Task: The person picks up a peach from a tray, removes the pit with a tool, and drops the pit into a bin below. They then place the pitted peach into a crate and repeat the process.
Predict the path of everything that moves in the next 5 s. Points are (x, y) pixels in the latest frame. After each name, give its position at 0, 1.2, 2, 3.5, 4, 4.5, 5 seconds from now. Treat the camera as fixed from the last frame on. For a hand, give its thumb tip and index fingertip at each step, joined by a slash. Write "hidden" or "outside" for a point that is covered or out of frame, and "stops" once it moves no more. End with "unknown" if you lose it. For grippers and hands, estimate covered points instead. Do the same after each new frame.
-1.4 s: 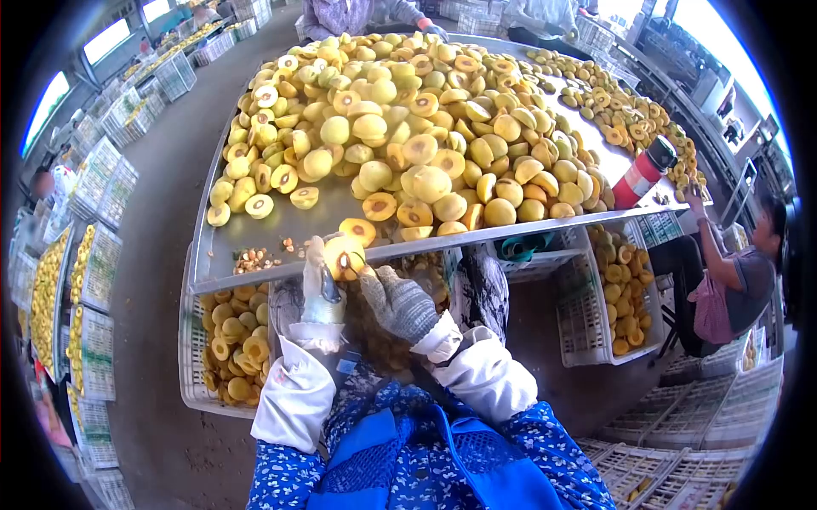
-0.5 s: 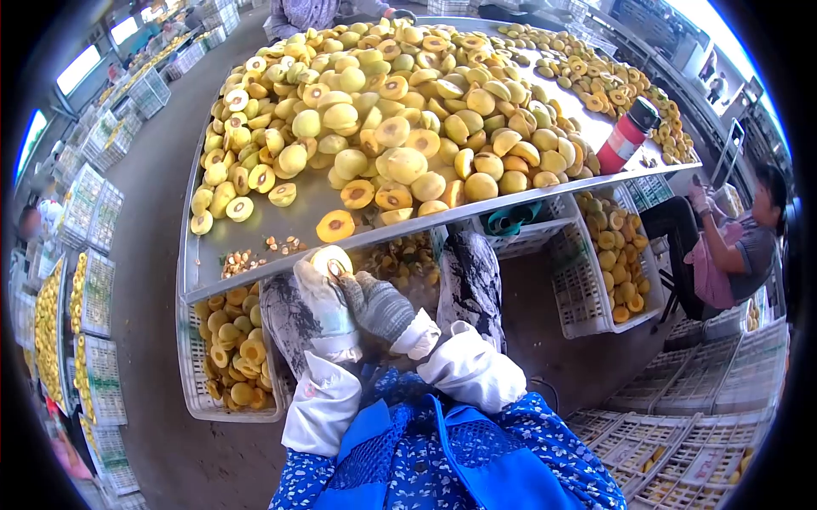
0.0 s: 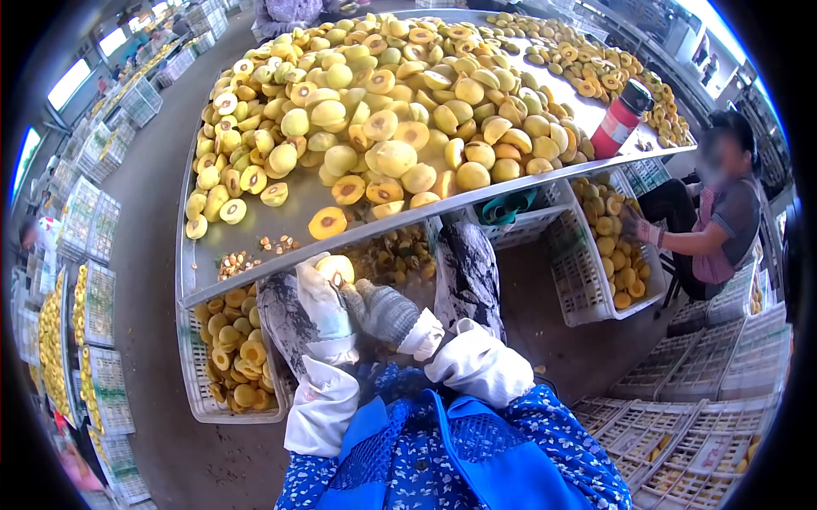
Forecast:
metal pitting tool: (341, 283) (371, 300) (361, 270) (382, 283) (381, 285) (343, 250) (338, 275)
yellow peach half: (328, 223) (337, 212) (331, 265) (303, 303) hidden hidden hidden
yellow peach half: (274, 194) (274, 194) (274, 194) (274, 194) (287, 215) (306, 243) (332, 269)
left hand: (301, 264)/(323, 258) (336, 225)/(319, 202) (302, 255)/(326, 244) (271, 287)/(288, 284) (299, 166)/(289, 137) (276, 221)/(304, 216) (302, 260)/(320, 250)
right hand: (349, 303)/(344, 288) (371, 299)/(377, 327) (376, 292)/(375, 292) (395, 287)/(380, 305) (381, 286)/(383, 306) (363, 276)/(355, 262) (354, 305)/(345, 282)

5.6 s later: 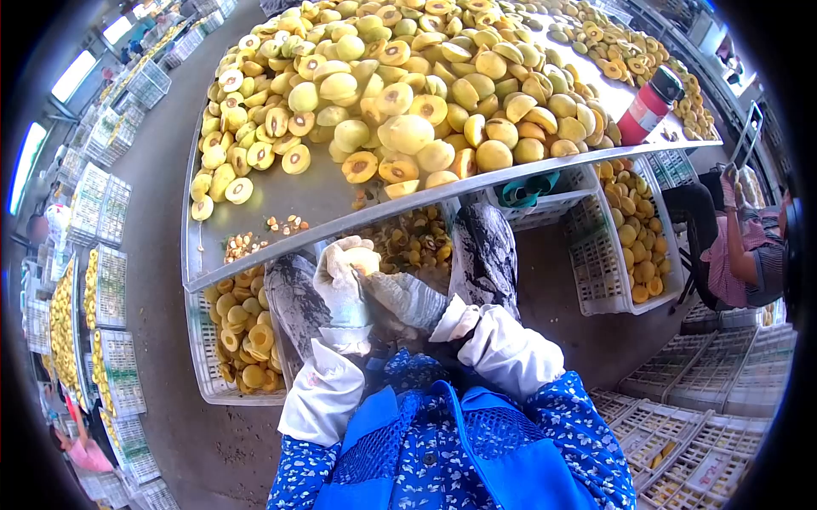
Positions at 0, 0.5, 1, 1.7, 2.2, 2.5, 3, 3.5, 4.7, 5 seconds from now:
metal pitting tool: (363, 275) (367, 293) (358, 317) (373, 301) (397, 264) (378, 253) (353, 260) (364, 281) (377, 285) (378, 280)
yellow peach half: (361, 261) (370, 280) (356, 286) hidden hidden hidden hidden hidden hidden hidden
yellow peach half: (296, 159) (296, 159) (296, 159) (293, 151) (306, 153) (298, 218) (330, 256) (343, 269) hidden hidden
yellow peach half: (239, 190) (239, 190) (239, 190) (239, 190) (239, 190) (239, 190) (239, 190) (239, 190) (239, 190) (256, 202)
left hand: (329, 248)/(354, 243) (344, 258)/(372, 264) (329, 266)/(357, 264) (291, 158)/(268, 142) (306, 152)/(313, 151) (266, 206)/(309, 194) (292, 241)/(334, 234) (315, 255)/(346, 253) (212, 244)/(200, 240) (254, 185)/(237, 173)
right hand: (372, 282)/(360, 297) (382, 301)/(386, 326) (383, 332)/(379, 319) (383, 321)/(370, 302) (397, 267)/(393, 270) (389, 272)/(383, 257) (371, 272)/(369, 258) (371, 289)/(376, 284) (382, 284)/(386, 315) (385, 279)/(382, 302)

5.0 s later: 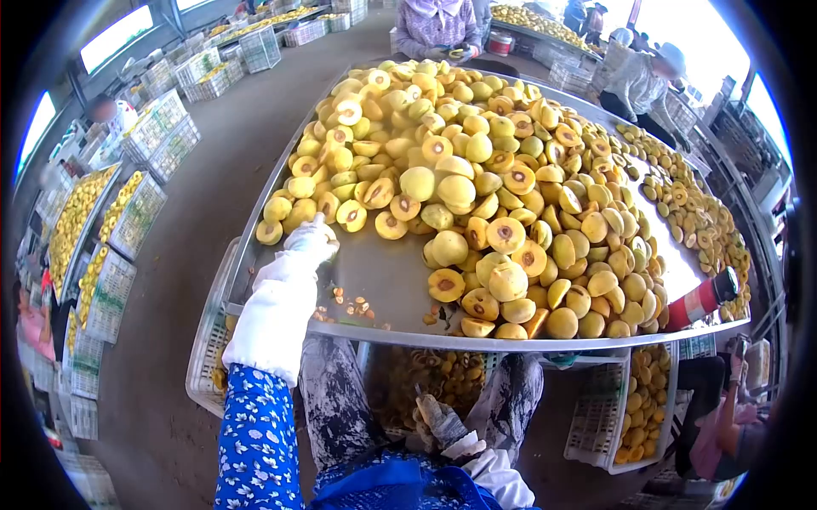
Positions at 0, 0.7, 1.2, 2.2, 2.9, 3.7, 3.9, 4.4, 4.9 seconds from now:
metal pitting tool: (419, 393) (398, 378) (400, 393) (426, 408) (466, 386) (422, 402) (418, 388) (422, 409) (418, 433)
yellow peach half: (333, 272) (393, 366) (397, 385) hidden hidden hidden hidden hidden hidden
large yellow peach half: (508, 282) (508, 282) (508, 282) (508, 282) (438, 251) (390, 367) (411, 381) (428, 398) (425, 400)
left hand: (335, 245)/(322, 221) (365, 345)/(390, 341) (359, 365)/(391, 365) (310, 330)/(301, 308) (429, 289)/(431, 267) (364, 345)/(401, 349) (389, 364)/(420, 363) (428, 378)/(438, 389) (417, 382)/(433, 378)
right hand: (425, 396)/(413, 412) (403, 402)/(401, 385) (403, 412)/(399, 399) (423, 425)/(418, 428) (451, 407)/(450, 400) (418, 419)/(425, 414) (426, 408)/(428, 398) (429, 422)/(419, 413) (438, 428)/(421, 448)

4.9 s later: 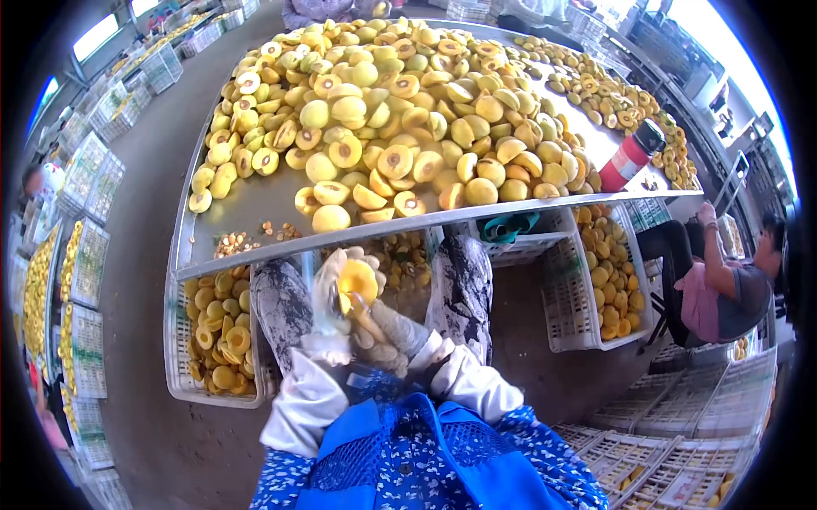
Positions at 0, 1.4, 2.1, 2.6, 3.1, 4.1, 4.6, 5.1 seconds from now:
metal pitting tool: (357, 310) (379, 285) (328, 280) (357, 302) (359, 310) (363, 324) (359, 325) (272, 333)
yellow peach half: (308, 200) (288, 196) (316, 270) (329, 286) (335, 290) (347, 299) (230, 323) (257, 319)
left hand: (339, 256)/(356, 253) (290, 187)/(286, 187) (287, 260)/(311, 254) (330, 273)/(338, 276) (362, 299)/(361, 305) (316, 268)/(349, 276) (208, 316)/(225, 307) (235, 301)/(258, 302)
right hand: (374, 298)/(366, 327) (382, 295)/(379, 303) (337, 291)/(338, 285) (359, 306)/(360, 314) (376, 344)/(380, 347) (378, 338)/(376, 329) (364, 332)/(369, 338) (279, 336)/(286, 353)

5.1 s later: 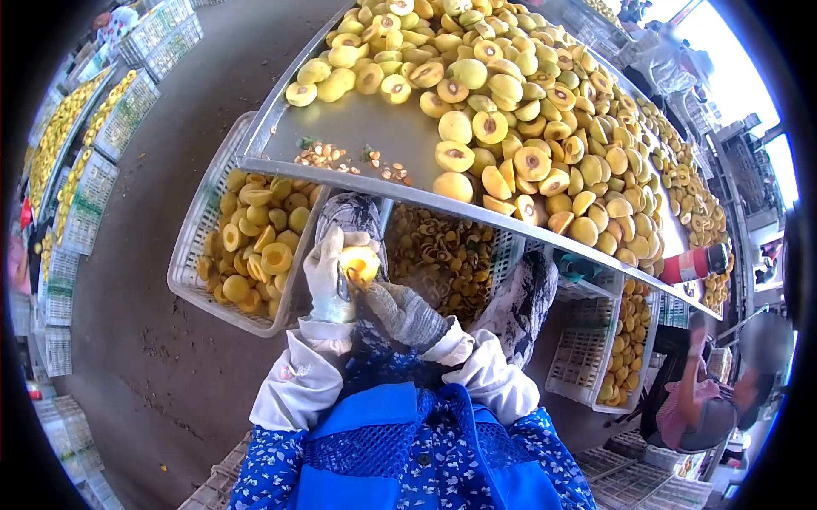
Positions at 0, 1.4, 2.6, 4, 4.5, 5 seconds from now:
metal pitting tool: (360, 283) hidden hidden hidden (475, 266) (509, 257)
yellow peach half: (453, 156) (453, 156) (453, 156) (453, 156) (457, 156) (478, 155)
white plastic crate of peaches: (253, 236) (253, 236) (260, 243) (254, 285) (273, 275) (273, 275)
left hand: (335, 231)/(361, 242) (259, 194)/(251, 170) (236, 325)/(251, 328) (224, 365)/(225, 374) (468, 159)/(440, 134) (486, 138)/(490, 145)
right hand: (372, 291)/(365, 310) (404, 313)/(410, 299) (407, 290)/(406, 292) (397, 299)/(397, 297) (479, 283)/(470, 288) (507, 276)/(504, 261)

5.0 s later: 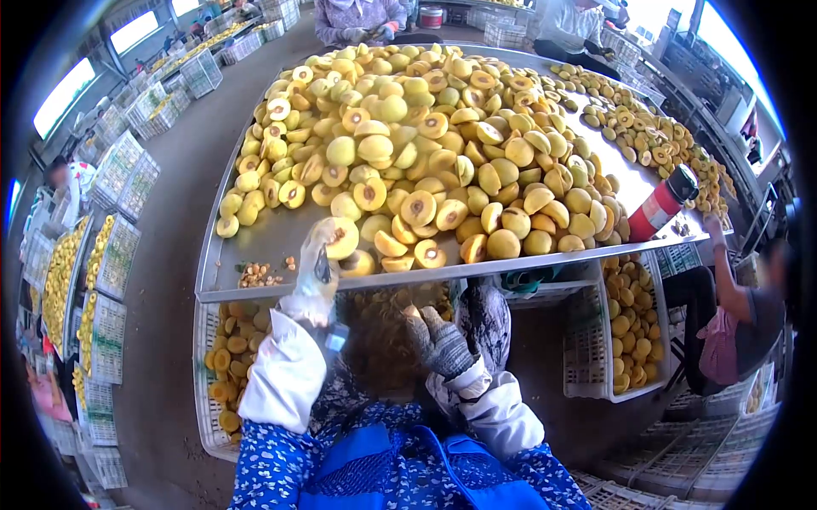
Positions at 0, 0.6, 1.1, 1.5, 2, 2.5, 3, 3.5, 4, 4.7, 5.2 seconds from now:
metal pitting tool: (408, 310) (353, 316) (357, 333) (359, 336) (362, 337) (358, 341) (376, 358) (375, 370) (371, 353) (391, 342) (385, 334)
yellow peach half: (340, 237) (344, 311) (351, 322) (359, 325) (358, 325) (356, 329) (378, 351) (380, 359) (339, 345) hidden hidden
yellow peach half: (357, 264) (357, 264) (357, 264) (357, 264) (357, 264) (357, 264) (357, 264) (357, 264) (357, 264) (359, 263) (327, 284)
left hand: (328, 226)/(343, 225) (330, 302)/(340, 293) (321, 311)/(343, 307) (332, 314)/(353, 309) (333, 314)/(347, 310) (334, 316)/(350, 313) (370, 330)/(382, 336) (375, 338)/(387, 343) (312, 324)/(338, 324) (374, 272)/(359, 231) (295, 262)/(332, 259)
right hand: (411, 328)/(407, 315) (358, 337)/(362, 328) (367, 352)/(362, 337) (369, 359)/(360, 340) (369, 360)/(361, 339) (366, 356)/(358, 351) (378, 365)/(381, 376) (387, 376)/(391, 392) (386, 356)/(378, 381) (396, 346)/(391, 362) (383, 342)/(382, 341)

